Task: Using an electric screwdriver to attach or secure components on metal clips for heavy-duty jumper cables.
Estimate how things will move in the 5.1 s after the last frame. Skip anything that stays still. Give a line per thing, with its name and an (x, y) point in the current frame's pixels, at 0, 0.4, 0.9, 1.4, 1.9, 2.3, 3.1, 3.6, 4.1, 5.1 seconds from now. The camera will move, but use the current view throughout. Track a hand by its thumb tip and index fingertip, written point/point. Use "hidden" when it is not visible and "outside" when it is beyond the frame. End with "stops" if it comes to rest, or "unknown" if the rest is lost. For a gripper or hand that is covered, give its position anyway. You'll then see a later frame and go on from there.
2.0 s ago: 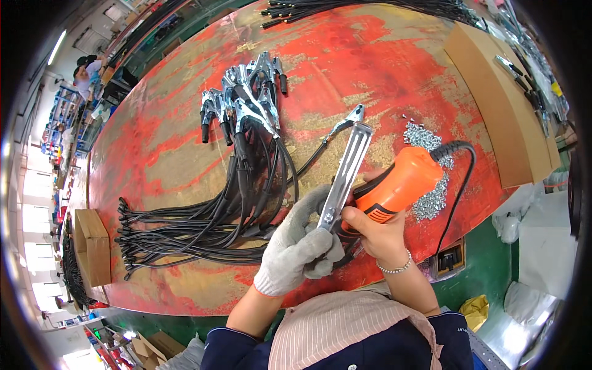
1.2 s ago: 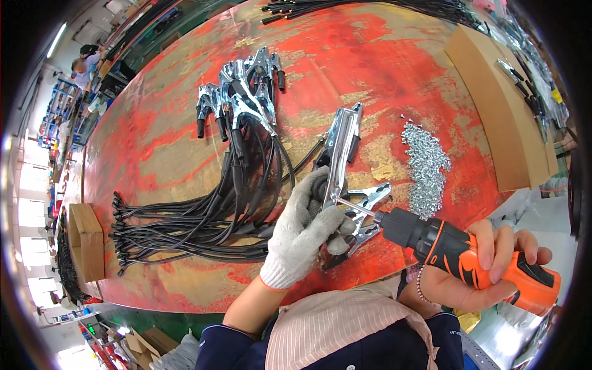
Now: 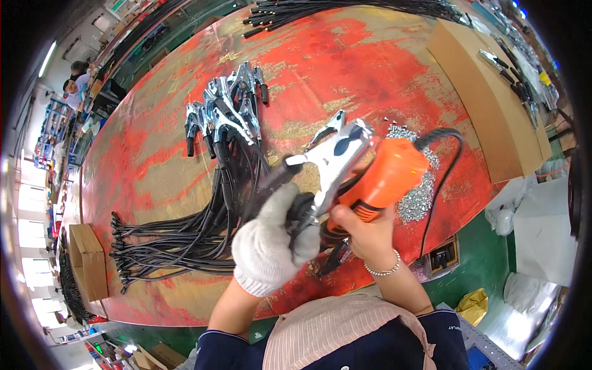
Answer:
orange electric screwdriver: (381, 183) (380, 179) (367, 177) (403, 186) (433, 191) (449, 210) (361, 174) (353, 173) (437, 247) (428, 243)
socket tool with black knob: (302, 211) (314, 222) (351, 198) (380, 177) (416, 186) (406, 216) (306, 191) (301, 192) (296, 193) (291, 193)
metal clamp with black cable: (328, 162) (350, 192) (338, 183) (183, 84) (205, 107) hidden hidden hidden hidden hidden
metal clamp with black cable: hidden hidden hidden hidden hidden (369, 211) (290, 164) (302, 167) (306, 160) (296, 160)
left hand: (313, 222)/(286, 184) (317, 243)/(313, 201) (323, 252)/(306, 203) (207, 122)/(196, 101) (312, 142)/(302, 145) (336, 226)/(335, 223) (293, 214)/(290, 190) (300, 225)/(300, 189) (312, 207)/(303, 180) (308, 205)/(295, 181)
right hand: (329, 210)/(357, 165) (330, 228)/(334, 181) (327, 217)/(335, 178) (390, 181)/(402, 154) (429, 193)/(440, 160) (420, 217)/(448, 175) (318, 195)/(338, 164) (309, 205)/(324, 166) (461, 278)/(511, 247) (466, 270)/(512, 228)

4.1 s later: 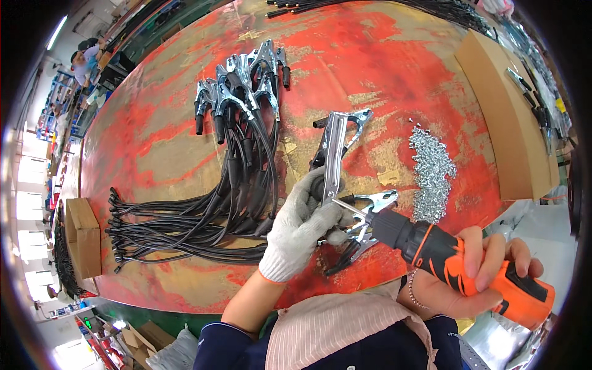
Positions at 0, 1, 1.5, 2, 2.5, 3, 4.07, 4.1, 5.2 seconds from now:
orange electric screwdriver: (462, 264) (455, 258) (447, 269) (463, 257) (371, 178) (462, 211) (419, 214) (419, 214) (464, 292)
socket tool with black knob: (318, 189) (312, 188) (311, 188) (298, 165) (392, 181) (466, 197) hidden hidden (336, 205)
metal clamp with black cable: (333, 155) (322, 153) (316, 149) (314, 122) (311, 160) (322, 109) stops
metal clamp with black cable: (375, 203) (375, 203) (375, 203) (375, 203) (373, 204) (371, 204) (374, 191) (373, 193) (347, 168)
left hand: (336, 207)/(325, 175) (331, 204)/(317, 175) (330, 203)/(312, 172) (308, 181)/(286, 146) (307, 210)/(294, 182) (353, 235)/(351, 214) (355, 252)/(351, 214) (356, 255)/(355, 216) (356, 222)/(342, 192)
right hand: (483, 296)/(526, 271) (489, 290)/(529, 253) (453, 299)/(524, 282) (470, 265)/(512, 236) (329, 196)/(346, 168) (470, 207)/(484, 177) (369, 230)/(395, 196) (370, 233)/(394, 197) (466, 318)/(525, 303)

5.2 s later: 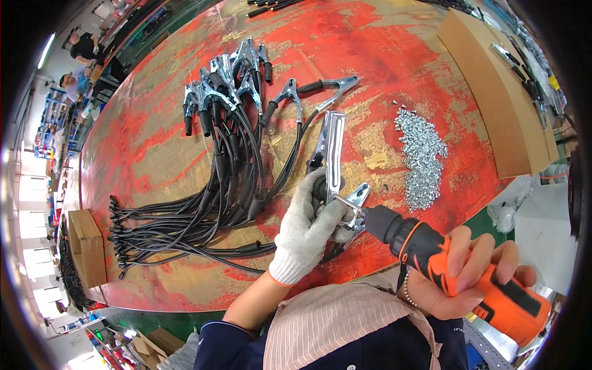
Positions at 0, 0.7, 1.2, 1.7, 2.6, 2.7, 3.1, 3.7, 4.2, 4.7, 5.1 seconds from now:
orange electric screwdriver: (458, 270) (465, 282) (409, 176) (454, 197) (462, 203) (458, 203) (404, 188) (437, 197) (463, 259) (463, 266) (461, 271)
socket tool with black knob: (320, 189) (312, 169) (377, 174) (438, 181) (417, 202) (413, 207) (386, 202) (348, 196) (322, 192) (323, 193) (331, 202)
metal clamp with black cable: (331, 153) (329, 133) (381, 136) (288, 88) stops
metal clamp with black cable: (355, 199) (355, 199) (352, 202) (349, 205) (379, 188) (388, 171) (345, 164) (338, 163) (336, 160) (336, 162) (347, 174)
left hand: (341, 204)/(327, 176) (324, 183)/(301, 151) (341, 198)/(334, 146) (326, 218)/(314, 216) (351, 226)/(358, 208) (355, 221)/(356, 205) (337, 224)/(332, 189) (340, 213)/(328, 183) (339, 212)/(330, 184) (344, 213)/(332, 183) (346, 217)/(338, 191)
right hand: (462, 299)/(531, 280) (478, 330)/(547, 292) (364, 190)/(385, 164) (447, 188)/(463, 157) (426, 219)/(457, 168) (422, 218)/(452, 167) (357, 202)/(381, 167) (385, 206)/(423, 162) (483, 298)/(538, 253) (458, 315)/(540, 272) (441, 303)/(520, 281)

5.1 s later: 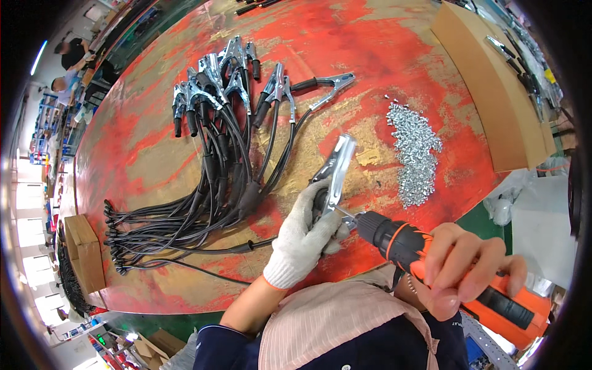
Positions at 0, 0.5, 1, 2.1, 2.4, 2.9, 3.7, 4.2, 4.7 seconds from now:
orange electric screwdriver: (453, 276) (466, 258) (394, 175) (448, 204) (438, 196) (341, 188) (329, 191) (344, 188) (397, 270)
socket tool with black knob: (321, 201) (303, 180) hidden (395, 205) (398, 185) (284, 207) hidden hidden (260, 204)
metal clamp with black cable: (338, 171) (334, 142) (359, 126) hidden hidden hidden hidden hidden hidden
metal clamp with black cable: (343, 229) (343, 229) hidden (353, 224) (351, 201) (261, 173) (260, 187) (262, 183) (259, 174)
left hand: (337, 216)/(328, 189) (318, 198)/(292, 162) (323, 197)/(325, 149) (321, 225)/(320, 220) (309, 225)/(312, 213) (268, 233)/(276, 198) (264, 248)/(276, 206) (269, 242)/(273, 200) (276, 221)/(271, 189)
right hand: (433, 308)/(516, 288) (487, 292)/(537, 250) (349, 187)/(374, 155) (401, 217)/(437, 174) (408, 199)/(435, 163) (296, 215)/(315, 181) (282, 223)/(299, 186) (293, 219)/(313, 173) (413, 329)/(523, 261)

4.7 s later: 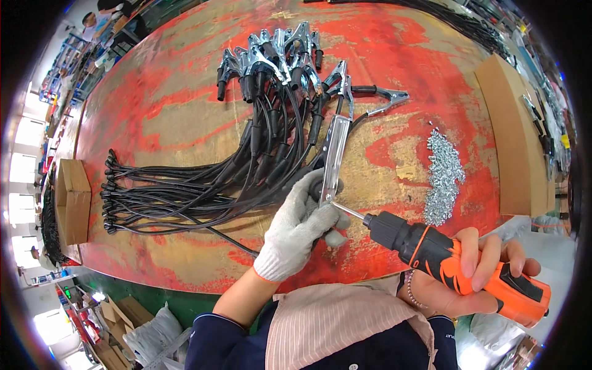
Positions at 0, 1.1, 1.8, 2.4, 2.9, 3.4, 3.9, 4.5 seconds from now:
orange electric screwdriver: (458, 264) (458, 269) (398, 191) (449, 274) (443, 248) hidden hidden (470, 264)
metal clamp with black cable: (388, 100) (388, 100) (388, 100) (388, 100) (388, 98) (378, 95) (321, 13) (323, 10)
metal clamp with black cable: (334, 159) (341, 153) (357, 173) hidden hidden hidden hidden hidden
bundle of black cables with clamps: (264, 153) (264, 153) (264, 153) (282, 139) (261, 147) (260, 126) (205, 56) (224, 59)
left hand: (337, 209)/(326, 177) (339, 204)/(328, 176) (342, 226)/(342, 193) (311, 147)/(301, 112) (285, 203)/(261, 174) (292, 159)/(300, 139) (278, 41)/(271, 27) (252, 205)/(234, 181)
right hand: (477, 305)/(537, 264) (449, 297)/(538, 274) (370, 211)/(380, 180) (437, 280)/(453, 272) (435, 245)/(442, 253) (443, 264)/(447, 269) (452, 265)/(464, 264) (466, 227)/(484, 222)

